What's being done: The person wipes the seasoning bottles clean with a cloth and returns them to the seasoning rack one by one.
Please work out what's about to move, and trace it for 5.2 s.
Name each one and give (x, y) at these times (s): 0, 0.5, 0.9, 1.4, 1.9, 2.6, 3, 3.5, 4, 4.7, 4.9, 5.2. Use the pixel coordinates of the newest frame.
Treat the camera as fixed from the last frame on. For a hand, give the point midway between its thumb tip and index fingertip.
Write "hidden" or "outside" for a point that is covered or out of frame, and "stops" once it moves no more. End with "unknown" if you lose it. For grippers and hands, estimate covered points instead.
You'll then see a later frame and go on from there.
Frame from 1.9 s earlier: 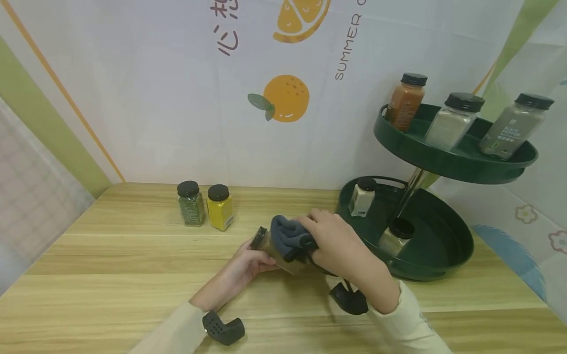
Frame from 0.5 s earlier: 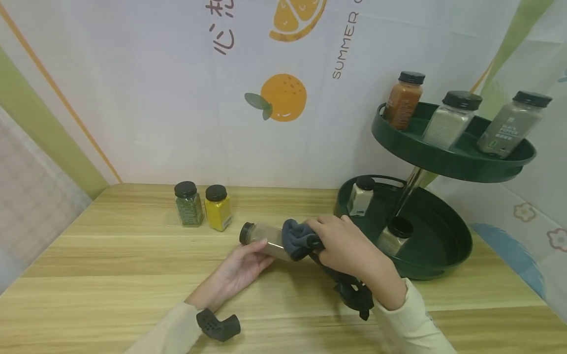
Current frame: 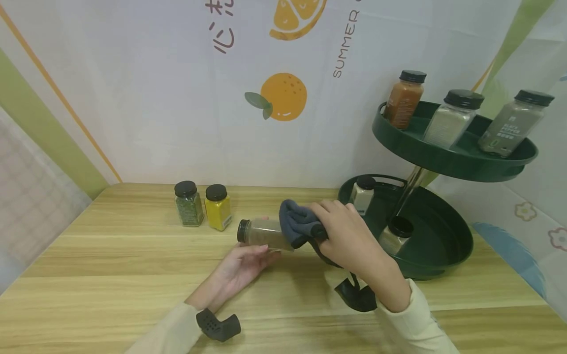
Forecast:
tall spice bottle with brown powder: (267, 234) (269, 247) stops
dark blue-gray cloth: (300, 225) (279, 245) (286, 248) (311, 246) (275, 246) (304, 245) (302, 237) (274, 247) (297, 246) (288, 244) (282, 246) (295, 249)
left hand: (264, 237) (269, 251) (272, 252) (268, 250) (265, 250) (268, 249) (268, 250) (264, 250) (269, 248) stops
right hand: (307, 223) (286, 238) (292, 246) (317, 237) (283, 239) (308, 242) (309, 232) (279, 243) (301, 241) (295, 240) (291, 245) (301, 246)

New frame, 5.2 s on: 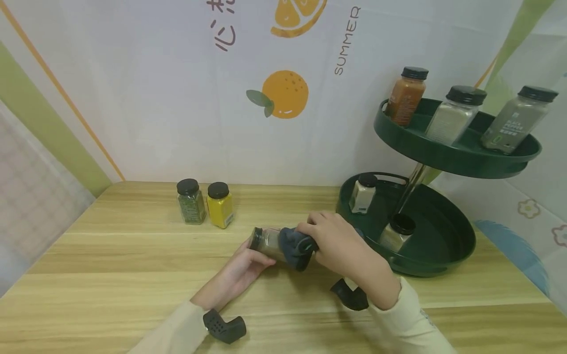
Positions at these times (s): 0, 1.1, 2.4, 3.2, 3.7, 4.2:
dark blue-gray cloth: (297, 247) (290, 236) (299, 236) (303, 248) (320, 247) (285, 245)
right hand: (303, 243) (295, 233) (304, 233) (309, 244) (326, 240) (293, 241)

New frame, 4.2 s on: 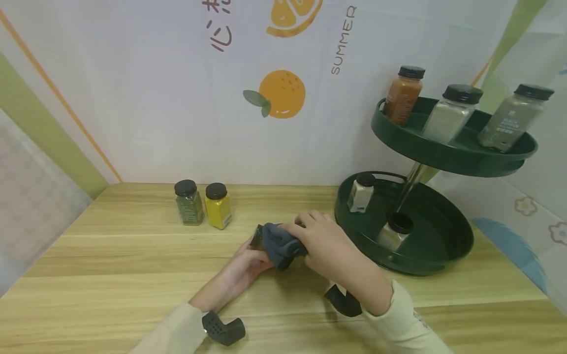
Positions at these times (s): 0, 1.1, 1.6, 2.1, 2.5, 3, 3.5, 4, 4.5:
dark blue-gray cloth: (283, 245) (321, 249) (289, 243) (291, 247) (313, 250) (294, 241) (292, 243) (323, 254) (318, 240)
right hand: (291, 241) (327, 243) (295, 238) (297, 244) (319, 246) (302, 239) (299, 243) (325, 244) (322, 234)

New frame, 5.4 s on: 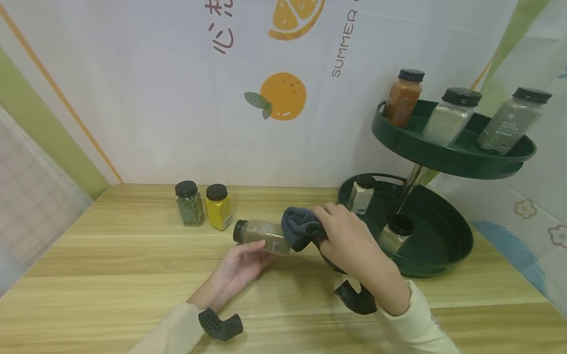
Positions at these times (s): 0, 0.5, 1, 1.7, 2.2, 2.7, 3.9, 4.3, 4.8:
dark blue-gray cloth: (302, 228) (279, 241) (284, 228) (275, 239) (290, 254) (275, 234) (295, 230) (275, 241) (287, 247)
left hand: (263, 234) (267, 249) (264, 236) (252, 228) stops
right hand: (312, 226) (285, 236) (288, 229) (279, 242) (296, 248) (279, 232) (299, 231) (276, 241) (295, 246)

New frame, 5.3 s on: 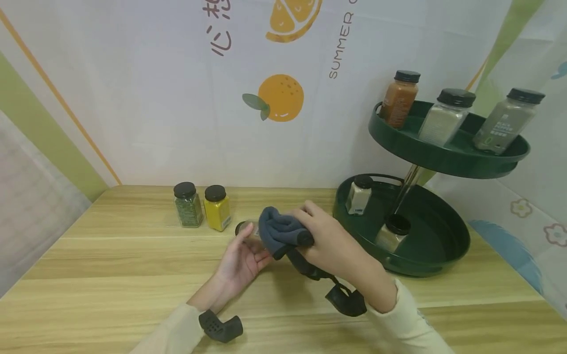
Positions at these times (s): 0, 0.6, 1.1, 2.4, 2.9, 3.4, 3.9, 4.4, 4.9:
dark blue-gray cloth: (283, 233) (282, 247) (295, 250) (282, 249) (300, 240) (275, 247) (288, 251) (292, 229) (279, 248)
right hand: (284, 231) (287, 243) (303, 245) (288, 245) (305, 236) (278, 243) (298, 247) (294, 229) (282, 245)

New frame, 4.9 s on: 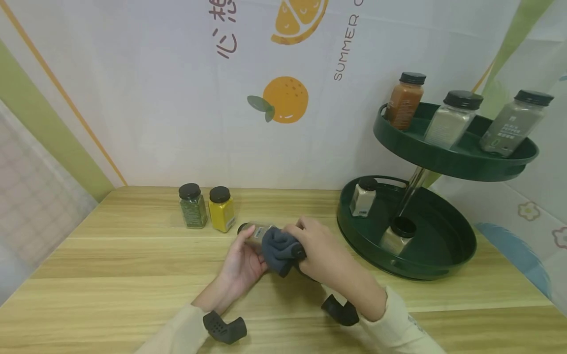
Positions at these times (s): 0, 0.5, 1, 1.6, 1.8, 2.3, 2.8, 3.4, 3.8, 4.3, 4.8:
dark blue-gray cloth: (283, 250) (300, 254) (277, 242) (289, 255) (300, 252) (297, 224) (283, 238) (295, 238) (303, 237) (293, 229) (295, 239)
right hand: (286, 247) (306, 248) (283, 240) (297, 252) (306, 246) (296, 223) (285, 235) (301, 234) (307, 233) (297, 225) (300, 239)

